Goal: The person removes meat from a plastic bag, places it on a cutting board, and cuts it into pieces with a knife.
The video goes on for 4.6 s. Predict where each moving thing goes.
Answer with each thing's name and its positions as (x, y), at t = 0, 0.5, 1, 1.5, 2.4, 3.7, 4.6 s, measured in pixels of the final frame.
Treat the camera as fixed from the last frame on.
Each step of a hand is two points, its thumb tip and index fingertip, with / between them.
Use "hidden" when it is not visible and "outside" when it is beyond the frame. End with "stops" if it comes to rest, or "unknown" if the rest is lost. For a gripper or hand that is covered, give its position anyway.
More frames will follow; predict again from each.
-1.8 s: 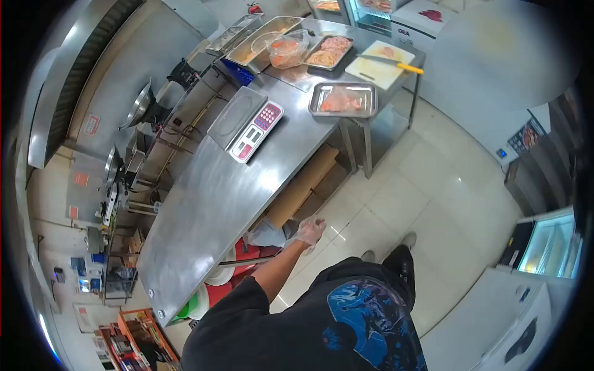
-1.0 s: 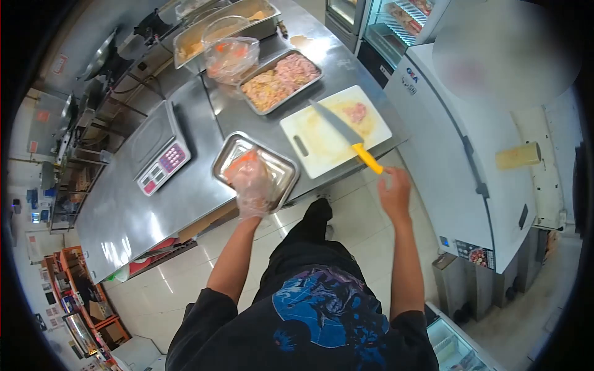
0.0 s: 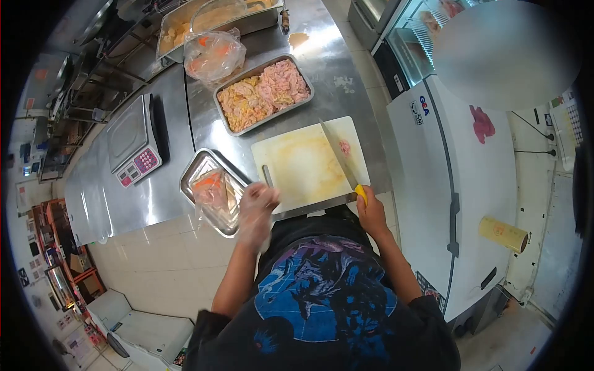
yellow-handled knife: (343, 163) (328, 168) (336, 160) (329, 167) stops
small piece of raw meat: (268, 195) (309, 168) (321, 171) (315, 175) (313, 170) (321, 171) (323, 172)
left hand: (275, 194)/(266, 186) (314, 168)/(302, 163) (322, 170)/(316, 158) (313, 174)/(302, 168) (316, 164)/(309, 171) (303, 175)/(299, 173) (317, 180)/(317, 176)
right hand: (359, 197)/(362, 187) (352, 199)/(354, 189) (355, 193)/(358, 182) (352, 199)/(355, 189) (352, 197)/(357, 189) (350, 201)/(354, 192) (335, 207)/(342, 198)

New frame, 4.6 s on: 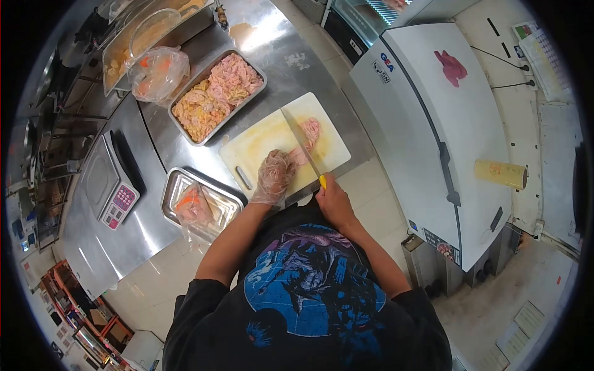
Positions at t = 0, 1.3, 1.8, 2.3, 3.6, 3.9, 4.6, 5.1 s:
yellow-handled knife: (306, 151) (322, 148) (307, 152) (312, 143) (312, 146) (313, 141) (316, 142) (308, 146)
left hand: (294, 166)/(292, 163) (288, 159)/(287, 152) (272, 174)/(266, 174) (277, 167)/(273, 152) (294, 152)/(288, 151) (297, 158)/(292, 146) (295, 164)/(300, 154) (298, 159)/(299, 152)
right hand: (320, 190)/(325, 178) (333, 185)/(339, 180) (330, 185)/(334, 178) (335, 179)/(340, 174) (333, 179)/(339, 172) (332, 172)/(338, 166) (336, 176)/(341, 171) (329, 182)/(334, 175)

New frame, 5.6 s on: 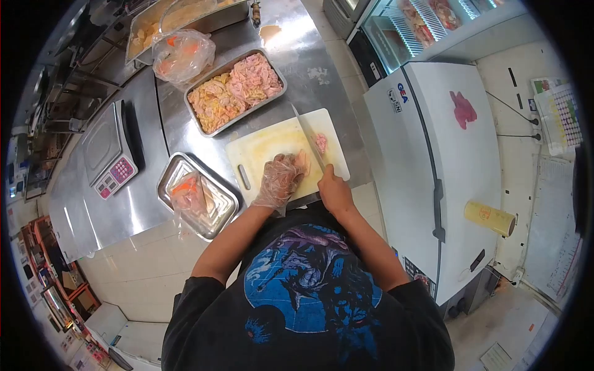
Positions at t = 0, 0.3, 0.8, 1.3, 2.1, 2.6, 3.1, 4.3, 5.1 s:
yellow-handled knife: (312, 145) (319, 151) (338, 159) (333, 156) (316, 159) (312, 160) (313, 156) (314, 145) (325, 160)
left hand: (300, 175)/(300, 165) (296, 165)/(291, 157) (293, 164)/(288, 158) (306, 153)/(303, 156) (304, 156)/(298, 157) (296, 161)/(290, 161) (294, 168)/(296, 156) (298, 163)/(296, 162) (296, 161)/(293, 155)
right hand: (323, 178)/(329, 173) (327, 186)/(333, 182) (338, 195)/(345, 189) (338, 193)/(344, 188) (324, 191)/(329, 189) (322, 197)/(328, 193) (320, 194)/(328, 189) (323, 179)/(330, 176) (334, 194)/(340, 191)

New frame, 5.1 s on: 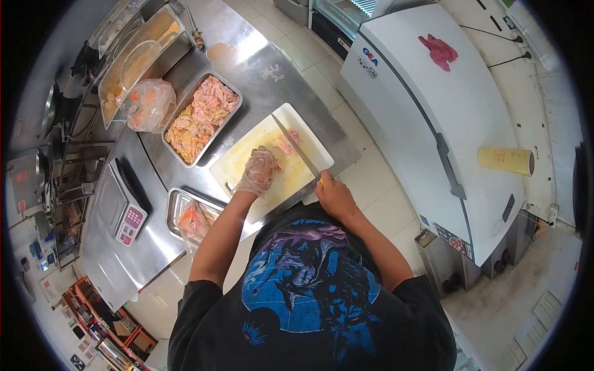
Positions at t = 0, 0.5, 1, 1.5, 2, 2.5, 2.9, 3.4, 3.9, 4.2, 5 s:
yellow-handled knife: (300, 153) (292, 154) (288, 155) (283, 166) (280, 162) (281, 164) (270, 152) (276, 137) (258, 150) (264, 154) (264, 160)
small piece of raw meat: (277, 165) (260, 193) (263, 182) (275, 173) (273, 171) (277, 173) (272, 174) hidden hidden hidden hidden
left hand: (275, 162)/(271, 158) (259, 169)/(257, 161) (265, 181)/(264, 181) (274, 168)/(275, 173) (274, 172)/(272, 172) (276, 176)/(275, 172) (270, 177)/(269, 174) (217, 240)/(215, 238) (204, 254)/(203, 251) (200, 226)/(194, 220) (193, 249)/(198, 254)
right hand: (319, 183)/(325, 179) (315, 184)/(321, 179) (311, 183)/(316, 176) (310, 191)/(314, 183) (305, 191)/(310, 184) (304, 195)/(309, 189) (294, 180)/(298, 174) (308, 164)/(310, 156) (289, 175)/(290, 165) (295, 179)/(296, 169) (295, 182)/(296, 173)

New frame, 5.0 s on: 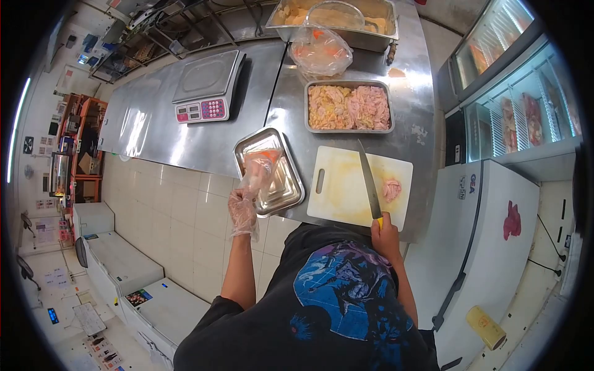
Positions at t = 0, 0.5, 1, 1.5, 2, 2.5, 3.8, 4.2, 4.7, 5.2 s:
yellow-handled knife: (370, 185) (373, 185) (394, 197) (380, 195) (385, 193) (390, 198) (387, 197) (384, 196) (370, 195) (367, 176)
long strip of raw meat: (251, 185) (243, 181) (370, 189) (367, 192) (358, 193) (375, 203) (370, 193) (372, 194) (369, 194) (369, 187)
left hand: (249, 186)/(248, 194) (230, 176)/(230, 182) (346, 182)/(349, 187) (365, 194)/(356, 187) (357, 189)/(353, 195) (378, 190)/(380, 198) (355, 192)/(361, 176) (357, 197)/(367, 181) (356, 203)/(361, 199) (358, 209)/(363, 203)
right hand: (375, 221)/(380, 215) (377, 221)/(382, 215) (392, 228)/(397, 223) (384, 229)/(389, 227) (386, 228)/(390, 227) (389, 229)/(393, 228) (385, 233)/(391, 232) (382, 231)/(388, 230) (366, 233)/(375, 230) (367, 212)/(374, 207)

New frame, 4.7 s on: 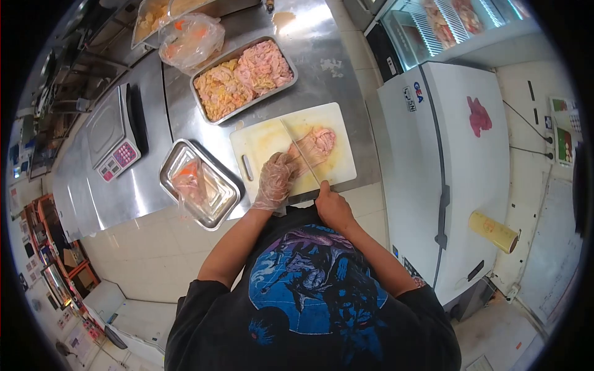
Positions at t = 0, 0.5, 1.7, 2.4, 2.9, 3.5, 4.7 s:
yellow-handled knife: (303, 157) (290, 140) (304, 177) (301, 184) (329, 168) (318, 156) (301, 133)
long strip of raw meat: (302, 157) (297, 151) (264, 162) (288, 143) (295, 151) stops
left hand: (293, 173)/(295, 166) (297, 179)/(299, 170) (257, 147)/(262, 154) (271, 134)/(270, 126) (282, 157)/(275, 156) (282, 161)/(279, 156) (299, 166)/(298, 162)
right hand: (318, 198)/(326, 190) (308, 176)/(314, 168) (324, 205)/(327, 198) (329, 207)/(331, 201) (345, 212)/(352, 206) (333, 197)/(340, 194) (316, 167)/(321, 159)

